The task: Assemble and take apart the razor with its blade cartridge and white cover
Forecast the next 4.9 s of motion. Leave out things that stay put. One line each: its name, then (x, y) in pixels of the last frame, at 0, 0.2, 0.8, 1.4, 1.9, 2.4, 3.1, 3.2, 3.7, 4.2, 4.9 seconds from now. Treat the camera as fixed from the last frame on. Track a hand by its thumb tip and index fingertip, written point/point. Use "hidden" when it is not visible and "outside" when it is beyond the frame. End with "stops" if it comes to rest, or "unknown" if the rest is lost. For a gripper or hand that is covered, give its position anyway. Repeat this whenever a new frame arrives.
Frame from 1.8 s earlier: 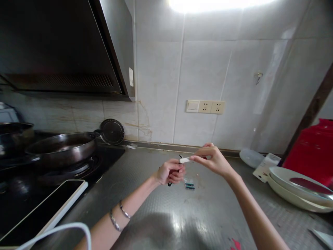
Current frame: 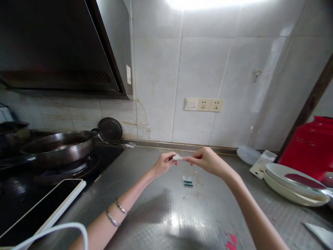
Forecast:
black and silver razor handle: (173, 158) (174, 157) (174, 156) (171, 160) (172, 159) (170, 161) (170, 155) (171, 153) (170, 155) (173, 152) (168, 153)
white toothbrush: (193, 160) (194, 154) (195, 153) (194, 157) (184, 170) (176, 182) (171, 183) (172, 181) (173, 174) (171, 178) (172, 178)
left hand: (180, 160)/(179, 163) (179, 159)/(179, 162) (179, 158)/(180, 160) (178, 155)/(176, 157) (179, 155)/(176, 157) (178, 155)/(176, 157) (178, 152)/(175, 155) (177, 152)/(175, 155) (178, 153)/(175, 155) (176, 153)/(174, 156) (174, 154)/(172, 156)
right hand: (186, 158)/(197, 167) (188, 153)/(197, 164) (189, 151)/(195, 164) (189, 151)/(189, 158) (178, 159)/(179, 168) (174, 164)/(176, 175) (170, 166)/(171, 178) (169, 167)/(170, 178) (170, 164)/(169, 172) (170, 163)/(169, 171) (171, 161)/(172, 170)

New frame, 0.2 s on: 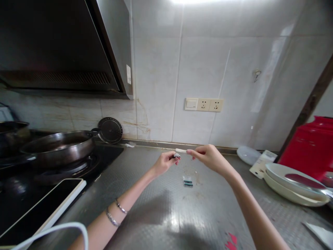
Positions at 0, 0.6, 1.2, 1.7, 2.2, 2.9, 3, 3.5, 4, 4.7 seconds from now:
black and silver razor handle: (174, 157) (174, 156) (171, 160) (172, 159) (170, 161) (170, 155) (171, 152) (170, 155) (173, 152) (168, 153)
white toothbrush: (194, 153) (195, 153) (194, 157) (184, 170) (176, 182) (171, 183) (172, 181) (173, 173) (171, 178) (172, 177)
left hand: (179, 159)/(179, 162) (179, 158)/(180, 160) (178, 155)/(176, 157) (179, 155)/(176, 157) (178, 155)/(176, 157) (178, 151)/(175, 155) (177, 151)/(175, 155) (178, 152)/(175, 155) (176, 153)/(174, 156) (174, 153)/(172, 156)
right hand: (188, 153)/(197, 164) (189, 151)/(195, 164) (189, 151)/(189, 157) (178, 159)/(179, 168) (174, 164)/(176, 175) (170, 166)/(171, 177) (169, 167)/(170, 178) (170, 164)/(169, 172) (170, 163)/(169, 171) (171, 160)/(172, 170)

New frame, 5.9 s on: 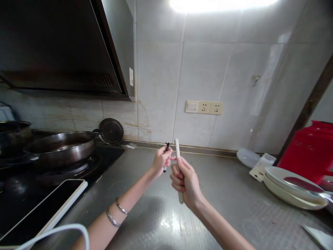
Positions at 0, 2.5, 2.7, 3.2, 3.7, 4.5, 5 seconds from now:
black and silver razor handle: (166, 157) (171, 169) (173, 170) (173, 170) (169, 163) (165, 154) (165, 155)
white toothbrush: (179, 169) hidden (194, 155) (189, 156) (200, 147) (190, 176) (180, 196)
left hand: (174, 150)/(172, 153) (176, 159)/(175, 164) (176, 160)/(176, 165) (176, 161)/(175, 165) (174, 153)/(172, 159) (170, 144)/(169, 150) (171, 145)/(170, 151)

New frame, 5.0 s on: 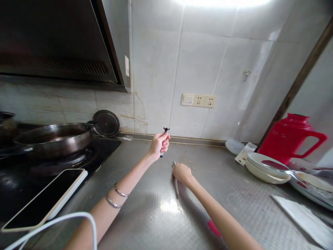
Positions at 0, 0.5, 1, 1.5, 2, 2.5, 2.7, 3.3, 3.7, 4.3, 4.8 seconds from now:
black and silver razor handle: (164, 142) (164, 143) (169, 148) (172, 150) (171, 149) (172, 149) (171, 148) (170, 147) (169, 146) stops
razor blade cartridge: (184, 169) (184, 169) (184, 169) (184, 169) (184, 169) (184, 169) (184, 169) (183, 168) (183, 168) (182, 147) (179, 140)
left hand: (170, 133)/(168, 139) (170, 133)/(168, 140) (175, 141)/(174, 145) (177, 143)/(174, 147) (177, 142)/(174, 147) (177, 142)/(175, 147) (176, 141)/(175, 146) (175, 140)/(173, 145) (174, 139)/(172, 144) stops
right hand: (175, 169)/(175, 171) (172, 170)/(174, 173) (185, 162)/(185, 162) (186, 167)/(185, 169) (185, 169)/(183, 170) (185, 169)/(183, 170) (185, 169)/(183, 170) (186, 167)/(185, 171) (186, 167)/(184, 171) (183, 147)/(182, 150) (180, 141)/(178, 145)

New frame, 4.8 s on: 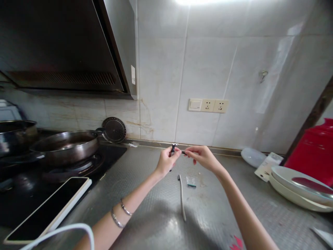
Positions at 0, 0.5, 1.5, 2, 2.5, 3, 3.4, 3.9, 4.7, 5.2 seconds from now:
black and silver razor handle: (172, 156) (170, 155) (180, 156) (182, 160) (181, 160) (181, 160) (181, 161) (183, 161) (179, 157) (170, 155)
razor blade cartridge: (184, 152) (182, 150) (184, 144) (182, 145) (182, 145) (182, 145) (182, 145) (183, 147) (178, 142) (166, 142)
left hand: (181, 151)/(180, 153) (179, 148)/(176, 151) (185, 156)/(186, 154) (188, 161)/(187, 158) (187, 160)/(187, 158) (187, 160)/(186, 157) (188, 161)/(187, 158) (190, 161)/(189, 158) (186, 155)/(183, 153) (176, 148)/(172, 149)
right hand: (187, 152)/(184, 156) (188, 153)/(183, 150) (190, 147)/(186, 143) (189, 147)/(184, 144) (188, 148)/(184, 145) (188, 148)/(184, 145) (189, 148)/(184, 146) (190, 149)/(185, 148) (190, 148)/(187, 142) (172, 164)/(177, 169)

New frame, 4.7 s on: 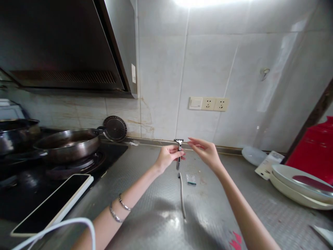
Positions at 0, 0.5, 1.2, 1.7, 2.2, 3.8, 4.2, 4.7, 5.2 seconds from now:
black and silver razor handle: (179, 155) (171, 153) (177, 178) (173, 185) stops
razor blade cartridge: (178, 140) (166, 140) (173, 167) (171, 173) stops
razor blade cartridge: hidden (164, 164) (164, 164) (164, 164) (164, 164) (167, 158) (173, 168) (180, 167) (193, 179)
left hand: (186, 153)/(183, 151) (176, 146)/(172, 147) (166, 154)/(160, 161) (162, 152)/(158, 159) (162, 159)/(161, 160) (166, 160)/(165, 163) (169, 168)/(168, 172) (171, 159)/(169, 165) (169, 159)/(168, 165)
right hand: (190, 145)/(187, 140) (173, 161)/(177, 166) (179, 183)/(183, 190) (175, 191)/(179, 197) (186, 174)/(191, 182) (186, 163)/(183, 162) (180, 169)/(177, 168) (186, 169)/(184, 170) (201, 180)/(198, 181)

